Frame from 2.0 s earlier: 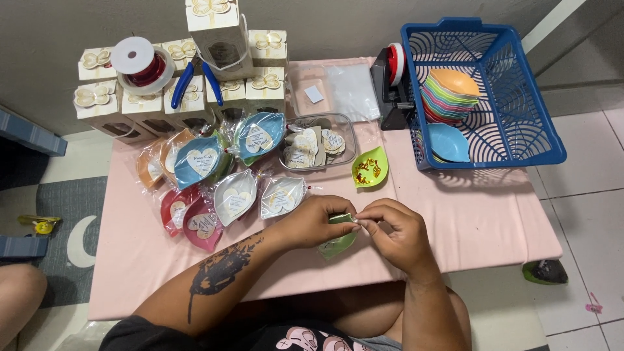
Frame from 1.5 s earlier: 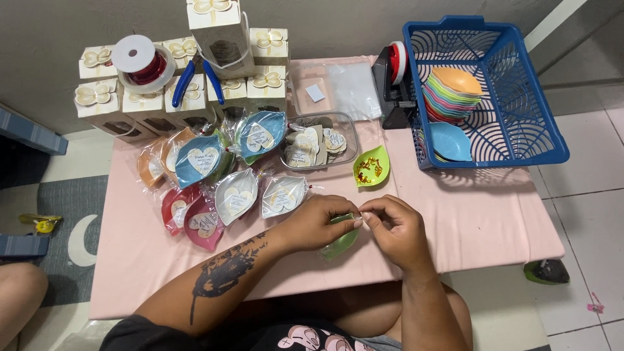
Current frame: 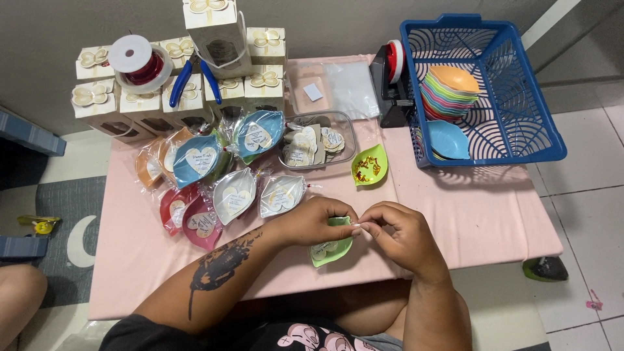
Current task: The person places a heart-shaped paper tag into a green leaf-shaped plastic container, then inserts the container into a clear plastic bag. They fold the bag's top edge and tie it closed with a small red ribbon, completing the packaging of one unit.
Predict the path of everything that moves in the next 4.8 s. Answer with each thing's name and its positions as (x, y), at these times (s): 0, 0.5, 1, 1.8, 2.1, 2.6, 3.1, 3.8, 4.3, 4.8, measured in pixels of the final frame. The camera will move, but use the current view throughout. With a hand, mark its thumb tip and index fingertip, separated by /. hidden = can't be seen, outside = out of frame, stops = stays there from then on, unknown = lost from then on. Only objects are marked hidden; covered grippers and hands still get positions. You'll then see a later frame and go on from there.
right hand: (364, 223)/(360, 221) (367, 219)/(355, 210) (395, 197)/(384, 188) (373, 164)/(375, 163) (372, 162)/(373, 161) (375, 164)/(378, 161) (374, 160)/(376, 156) (380, 159)/(377, 155) (379, 164)/(379, 159) (370, 163)/(370, 157)

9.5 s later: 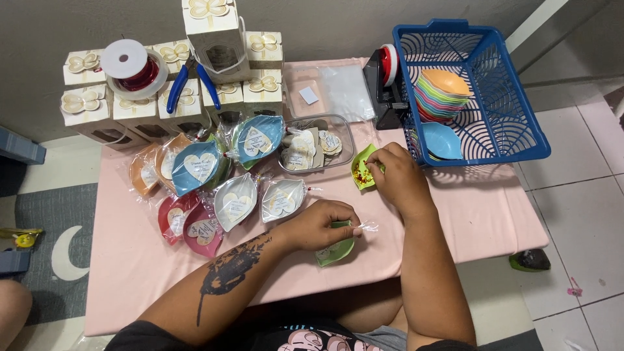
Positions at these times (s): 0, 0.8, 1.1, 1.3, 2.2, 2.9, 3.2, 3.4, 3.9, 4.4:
green leaf-shaped dish in clear plastic bag: (335, 246) (336, 246) (336, 246) (336, 246) (339, 240) (340, 224) (342, 223) (342, 225) stops
left hand: (360, 232)/(356, 235) (360, 233)/(355, 236) (359, 233)/(355, 236) (360, 233)/(355, 236) (359, 225)/(361, 227) (352, 207)/(355, 207) (356, 210)/(358, 211) (356, 210)/(356, 212) stops
right hand: (371, 168)/(371, 163) (364, 172)/(362, 167) (367, 171)/(364, 167) (368, 170)/(364, 166) (370, 168)/(368, 164) (361, 208)/(361, 205) (362, 211)/(363, 208) (360, 214)/(362, 210) (359, 215)/(362, 210) (358, 225)/(361, 217)

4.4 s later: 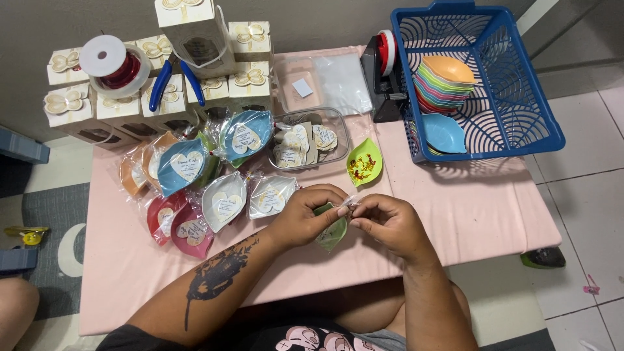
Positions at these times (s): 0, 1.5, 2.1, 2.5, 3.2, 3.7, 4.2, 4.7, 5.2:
green leaf-shaped dish in clear plastic bag: (331, 227) (331, 227) (331, 227) (330, 227) (331, 225) (320, 253) (333, 239) (334, 234) (332, 242)
small red ribbon tie: (350, 210) (351, 207) (350, 208) (351, 205) (348, 199) (349, 227) (355, 209) (352, 209) (351, 215)
left hand: (346, 210)/(345, 214) (346, 209)/(347, 212) (346, 207)/(347, 210) (344, 203)/(345, 206) (342, 201)/(345, 204) (350, 230)/(351, 235) (353, 218)/(354, 206) (347, 208)/(350, 202) (351, 216)/(353, 210)
right hand: (352, 223)/(355, 215) (355, 217)/(363, 216) (354, 213)/(359, 208) (356, 211)/(357, 201) (358, 207)/(359, 206) (356, 236)/(357, 233) (356, 208)/(358, 208) (366, 202)/(366, 202) (357, 218)/(363, 196)

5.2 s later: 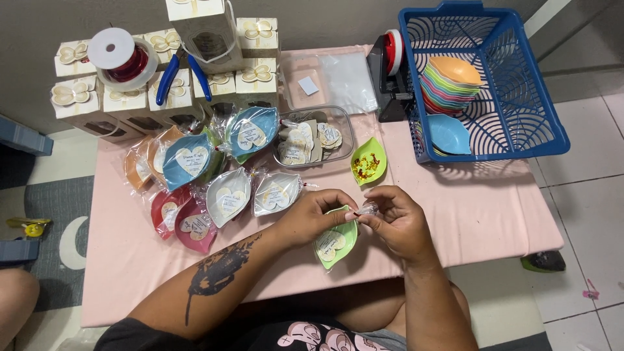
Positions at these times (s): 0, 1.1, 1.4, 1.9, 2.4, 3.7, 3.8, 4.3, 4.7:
green leaf-shaped dish in clear plastic bag: (335, 240) (339, 217) (342, 221) (343, 221) (343, 235) (336, 234) (336, 234) (334, 238) (336, 240)
right hand: (361, 217)/(368, 195) (358, 207)/(362, 206) (359, 206)/(363, 207) (356, 207)/(363, 208) (356, 206)/(361, 203) (361, 204)/(360, 201) (360, 204)/(362, 203) (359, 209)/(360, 207) (355, 211)/(355, 208)

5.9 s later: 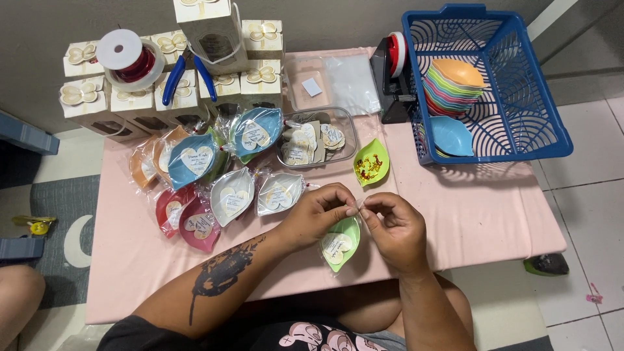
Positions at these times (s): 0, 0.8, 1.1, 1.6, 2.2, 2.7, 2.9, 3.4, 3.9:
green leaf-shaped dish in clear plastic bag: (340, 241) (342, 216) (342, 217) (342, 217) (346, 223) (344, 216) stops
small red ribbon tie: (357, 208) (353, 209) (354, 212) (355, 210) (359, 215) (354, 210) (354, 212) (357, 226) (357, 224)
left hand: (356, 213)/(355, 211) (351, 210)/(348, 213) (352, 213)/(350, 217) (352, 213)/(350, 215) (356, 219)/(354, 222) (352, 214)/(351, 214) (352, 216)/(353, 216) (350, 233)/(351, 228) (348, 229)/(352, 226)
right hand: (363, 211)/(367, 202) (358, 216)/(356, 210) (360, 222)/(356, 215) (359, 221)/(357, 212) (361, 226)/(362, 218) (404, 212)/(395, 200) (401, 212)/(392, 201) (400, 224)/(394, 219) (397, 222)/(394, 220)

